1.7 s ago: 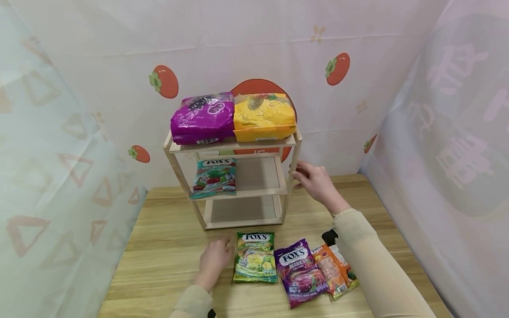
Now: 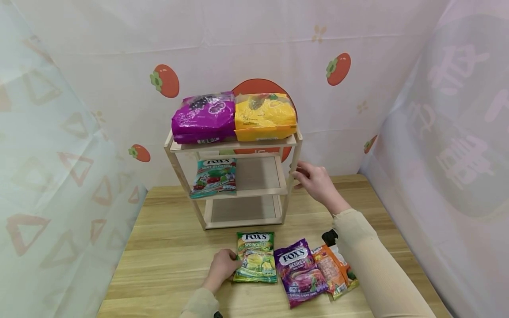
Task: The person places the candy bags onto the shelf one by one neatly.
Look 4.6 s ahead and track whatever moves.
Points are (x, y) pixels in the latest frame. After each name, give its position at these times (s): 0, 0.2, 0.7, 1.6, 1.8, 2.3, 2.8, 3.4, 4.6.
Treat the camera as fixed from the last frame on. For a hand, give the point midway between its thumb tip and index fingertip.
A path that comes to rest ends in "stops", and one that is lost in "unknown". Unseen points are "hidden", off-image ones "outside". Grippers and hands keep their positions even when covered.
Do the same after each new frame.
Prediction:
green and yellow Fox's candy bag: (255, 257) (255, 257) (256, 257) (254, 257) (254, 255) (254, 254) (254, 254) (257, 251) (257, 229)
left hand: (235, 263) (236, 264) (237, 265) (237, 260) (239, 258) (243, 253) (244, 252) (247, 247) (245, 226)

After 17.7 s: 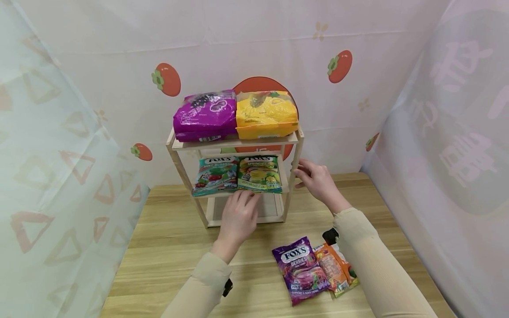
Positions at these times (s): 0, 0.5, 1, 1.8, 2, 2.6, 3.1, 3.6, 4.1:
left hand: (253, 200) (235, 195) (199, 192) (181, 178) (181, 177) (182, 180) stops

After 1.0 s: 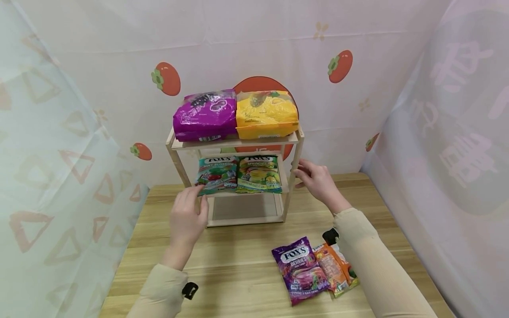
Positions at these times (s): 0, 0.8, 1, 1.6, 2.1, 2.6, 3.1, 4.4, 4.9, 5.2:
left hand: (199, 192) (181, 178) (181, 177) (182, 180) stops
right hand: (289, 168) (289, 168) (289, 168) (289, 168) (289, 168) (289, 168) (292, 168) (304, 215) (304, 229) (305, 236)

